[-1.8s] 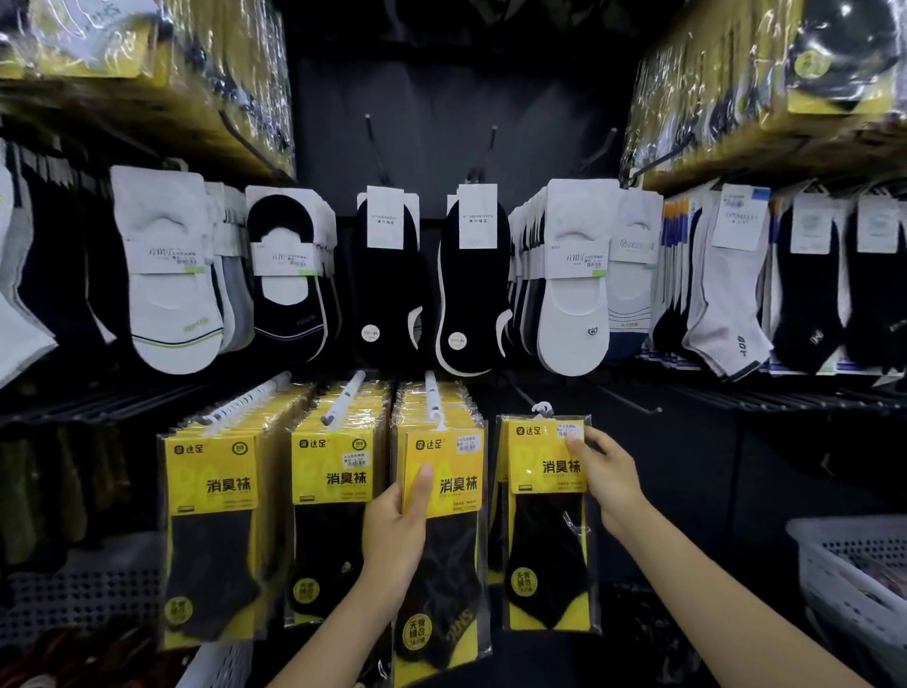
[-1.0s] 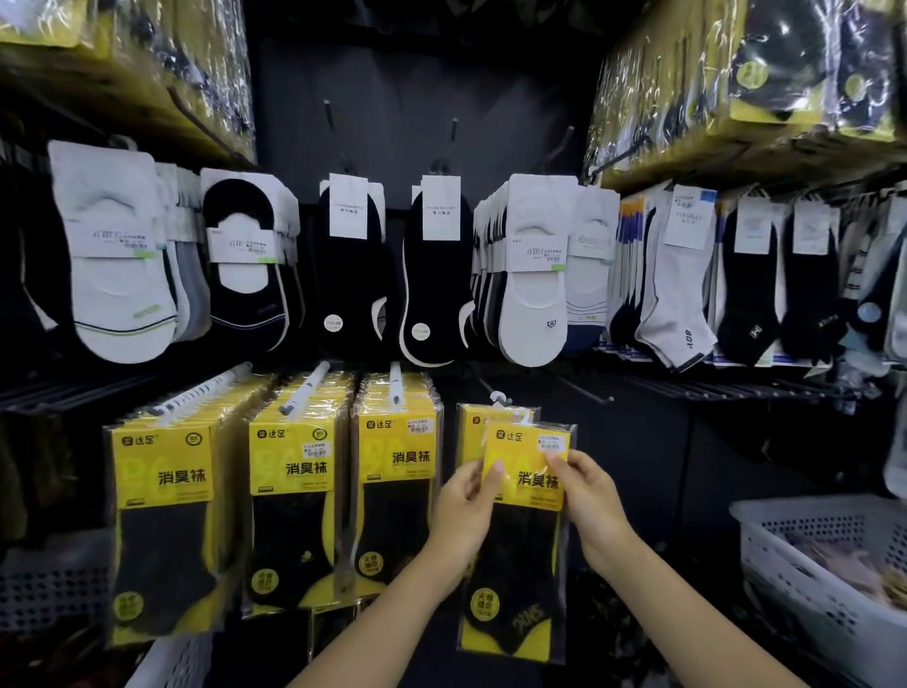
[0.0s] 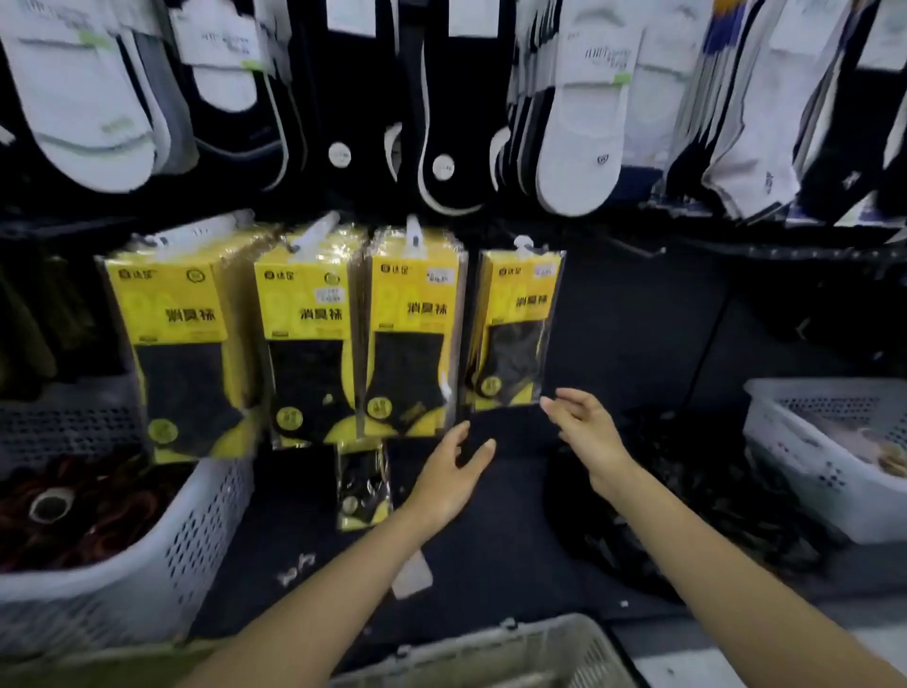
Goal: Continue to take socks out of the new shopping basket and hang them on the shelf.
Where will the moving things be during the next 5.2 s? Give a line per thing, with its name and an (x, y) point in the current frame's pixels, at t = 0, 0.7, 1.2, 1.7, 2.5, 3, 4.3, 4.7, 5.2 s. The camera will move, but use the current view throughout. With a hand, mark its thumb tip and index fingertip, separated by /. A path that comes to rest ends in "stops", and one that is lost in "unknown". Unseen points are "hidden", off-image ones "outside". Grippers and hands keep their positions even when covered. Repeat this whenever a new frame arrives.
yellow pack of plain white socks: hidden outside outside (434, 526) (519, 422) (566, 375) (494, 333) stops
yellow pack of plain grey socks: hidden hidden hidden hidden (433, 426) (426, 343) (541, 386) (548, 362) (554, 372)
yellow pack of black socks with red lettering: hidden hidden hidden hidden hidden hidden (435, 355) (414, 338) (423, 341)
left hand: (491, 434)/(469, 415) outside outside (429, 531)/(423, 512) (427, 336)/(443, 345) (395, 278)/(412, 285) (416, 276)/(427, 301) (391, 255)/(405, 276) (407, 264)/(419, 283)
right hand: (539, 398)/(549, 391) outside (497, 672)/(499, 650) (520, 561)/(536, 536) (530, 340)/(528, 337) (581, 314)/(581, 313) (586, 307)/(573, 301) (562, 285)/(555, 282) (579, 305)/(572, 301)

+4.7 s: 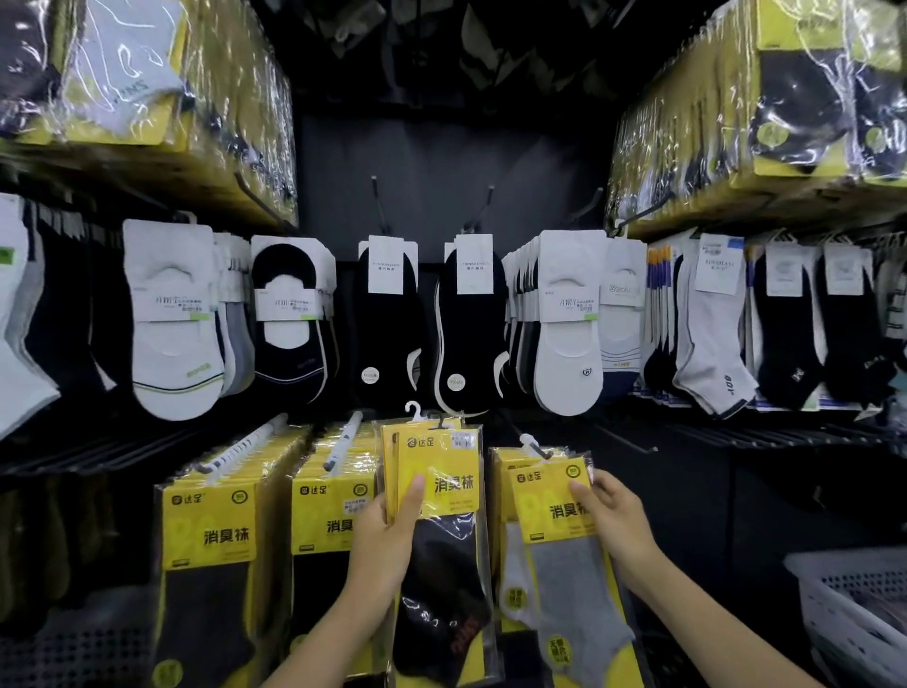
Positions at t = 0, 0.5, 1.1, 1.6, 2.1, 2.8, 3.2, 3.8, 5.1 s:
yellow pack of plain grey socks: (570, 570) (577, 581) (566, 567) (581, 567) (539, 528) (517, 538) hidden hidden hidden
yellow pack of black socks with red lettering: (441, 556) (450, 559) (453, 564) (464, 566) (473, 584) (572, 581) (538, 552) (514, 491) hidden
yellow pack of white socks with green lettering: hidden hidden hidden hidden hidden (457, 569) (457, 576) (571, 604) (522, 544)
left hand: (420, 476)/(430, 490) (433, 482)/(443, 496) (433, 488)/(441, 496) (443, 486)/(449, 500) (454, 504)/(458, 518) (447, 503)/(430, 552) (445, 504)/(430, 553) (541, 531)/(532, 516) outside
right hand: (571, 483)/(564, 480) (590, 502)/(583, 496) (566, 482)/(560, 477) (574, 477)/(568, 471) (560, 503)/(554, 511) (593, 484)/(586, 478) (557, 488)/(569, 492) (587, 509)/(578, 505) outside

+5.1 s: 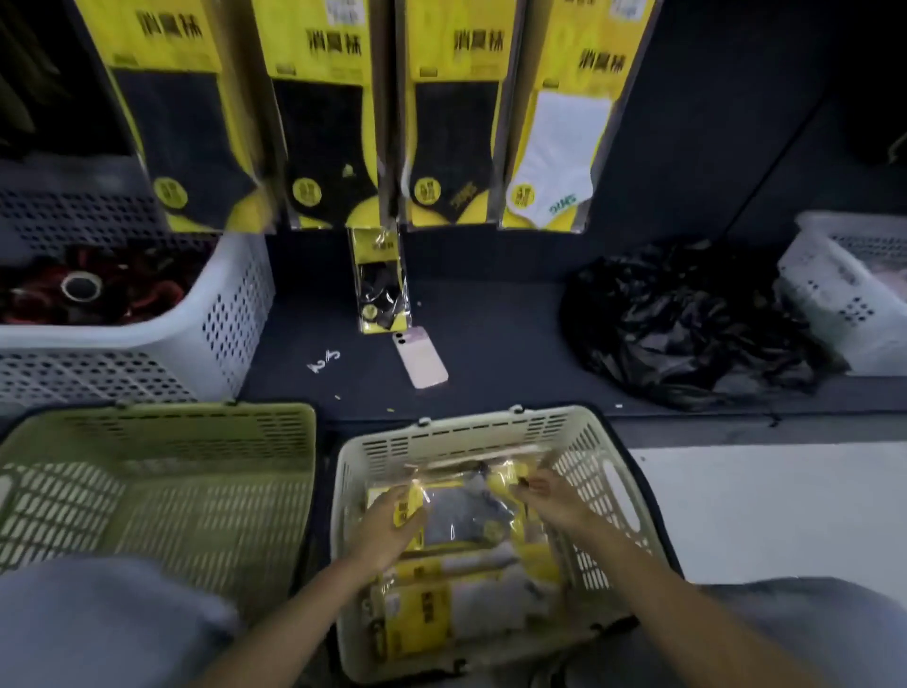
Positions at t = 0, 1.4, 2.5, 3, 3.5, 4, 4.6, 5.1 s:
yellow pack of white socks with green lettering: hidden (494, 464) (690, 119) outside outside outside outside hidden
yellow pack of black socks: hidden hidden (475, 173) (454, 90) (461, 108) (503, 122) (619, 146) (577, 136)
left hand: (428, 505)/(417, 482) (469, 383)/(407, 314) (478, 84)/(473, 96) outside/(438, 9) outside/(432, 30) outside/(490, 46) outside/(463, 58) outside/(463, 9)
right hand: (508, 489)/(515, 482) (480, 440)/(491, 446) (655, 136)/(637, 131) (628, 27)/(621, 25) (615, 46)/(613, 40) (591, 19)/(593, 18) (683, 64)/(671, 56) (621, 53)/(623, 64)

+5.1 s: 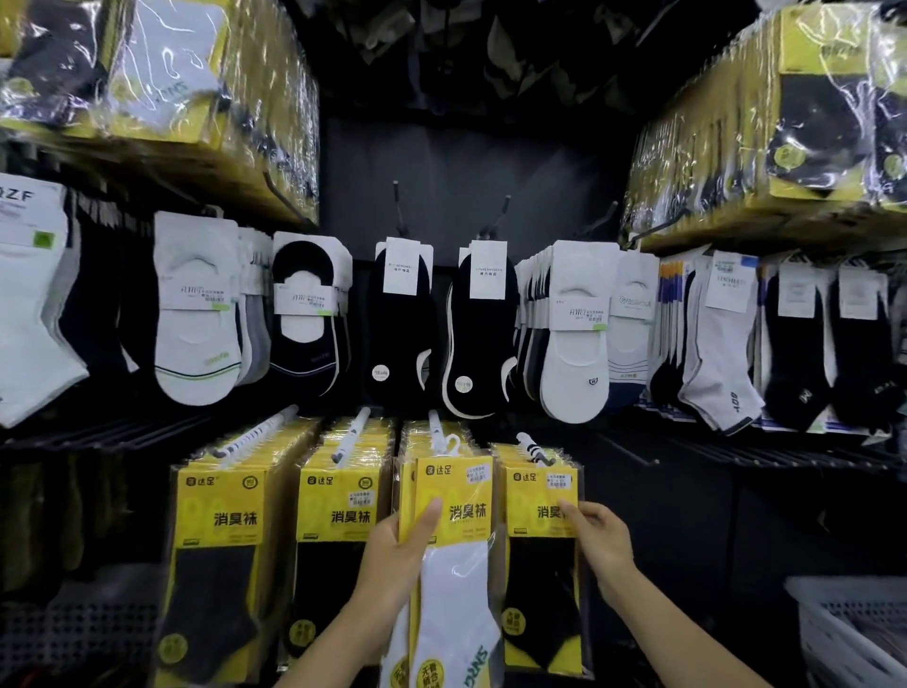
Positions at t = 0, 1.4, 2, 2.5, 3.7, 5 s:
yellow pack of white socks with green lettering: (455, 582) (543, 554) (516, 486) hidden hidden hidden
yellow pack of white socks with butterfly: hidden (468, 576) (565, 597) (535, 541) (510, 511) (510, 511)
yellow pack of grey socks with dark lettering: hidden hidden hidden hidden outside (464, 684)
left hand: (437, 496)/(442, 516) (464, 491)/(468, 477) (545, 516)/(531, 494) (522, 501)/(494, 473) outside (442, 665)/(433, 647)
right hand: (560, 507)/(564, 511) (560, 514)/(586, 514) (584, 512)/(583, 510) (542, 475)/(545, 477) outside outside

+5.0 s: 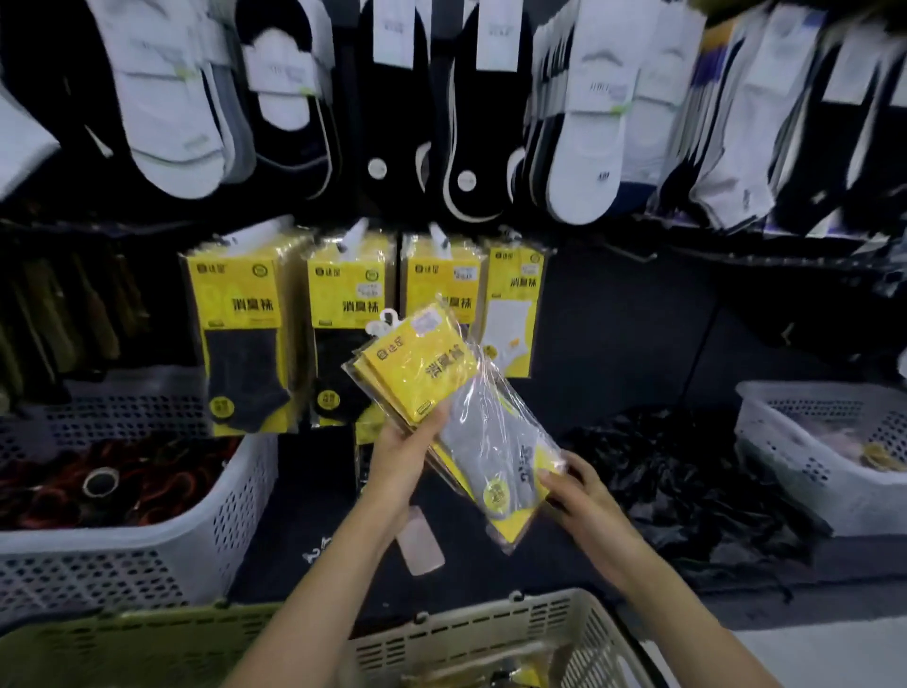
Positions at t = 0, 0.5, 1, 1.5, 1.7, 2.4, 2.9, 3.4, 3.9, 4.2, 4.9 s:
yellow pack of grey socks with dark lettering: (465, 423) (519, 376) (570, 370) (533, 352) (526, 330) (526, 330) (526, 330) hidden hidden hidden hidden
yellow pack of black socks: hidden (456, 392) (458, 343) (453, 333) (459, 349) (510, 364) (558, 354) (531, 337) (531, 337) (531, 337) hidden
yellow pack of charcoal socks: hidden hidden hidden hidden hidden (459, 343) (441, 350) (451, 361) (506, 377) (557, 380) (531, 344)
yellow pack of black socks with red lettering: hidden hidden hidden hidden hidden hidden hidden hidden (463, 317) (446, 370) (437, 371)
left hand: (448, 402)/(441, 393) (516, 341)/(480, 318) (455, 274)/(446, 301) (441, 265)/(434, 297) (446, 280)/(439, 305) (461, 283)/(451, 311) (427, 277)/(436, 309) (434, 288)/(432, 322) (497, 297)/(493, 309) (440, 286)/(446, 318) (432, 294)/(426, 332)
right hand: (540, 471)/(545, 450) (539, 293)/(535, 297) (597, 306)/(590, 310) (552, 297)/(551, 303) (568, 314)/(574, 318) (540, 315)/(530, 318) (571, 292)/(566, 290) (562, 322)/(585, 327) (534, 307)/(531, 309) (593, 312)/(590, 307) (565, 302)/(580, 300)

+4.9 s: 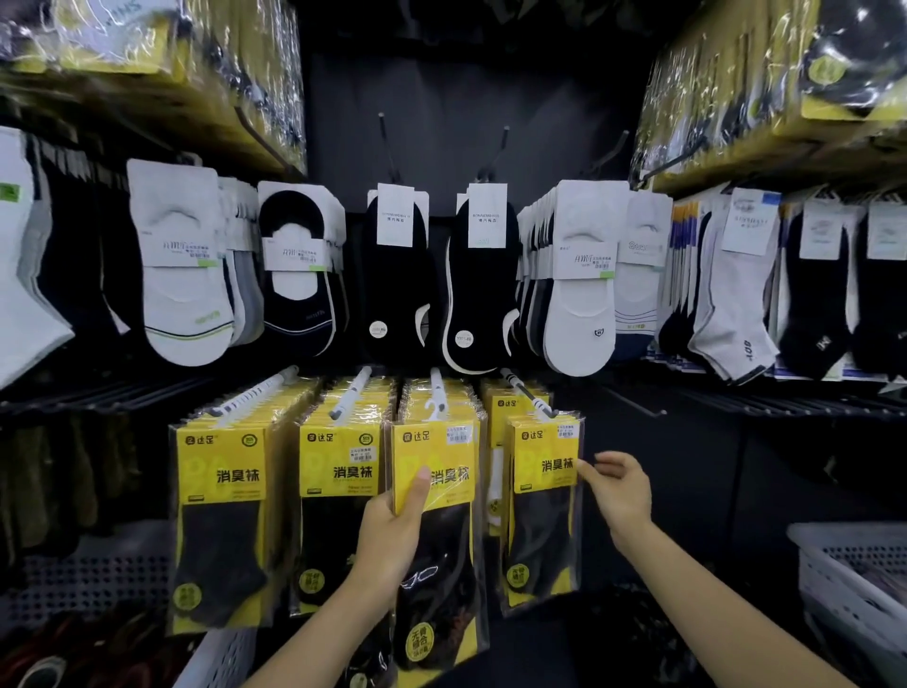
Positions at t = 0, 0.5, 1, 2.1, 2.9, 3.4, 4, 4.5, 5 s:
yellow pack of charcoal socks: (541, 508) (566, 433) hidden hidden hidden hidden hidden hidden hidden
yellow pack of black socks with red lettering: (437, 546) (527, 568) (556, 524) (522, 473) stops
yellow pack of black socks: hidden hidden hidden hidden outside outside outside outside (589, 544)
yellow packs with grey lettered socks in front: hidden hidden hidden hidden hidden hidden outside outside (459, 572)
left hand: (426, 467)/(420, 511) (522, 483)/(524, 479) (533, 476)/(501, 449) outside outside outside outside/(426, 674) (494, 652)/(483, 621) (440, 495)/(445, 505)
right hand: (574, 459)/(591, 455) (548, 476)/(538, 468) (564, 449)/(560, 446) outside outside outside outside (542, 628)/(533, 616) (603, 473)/(592, 469)

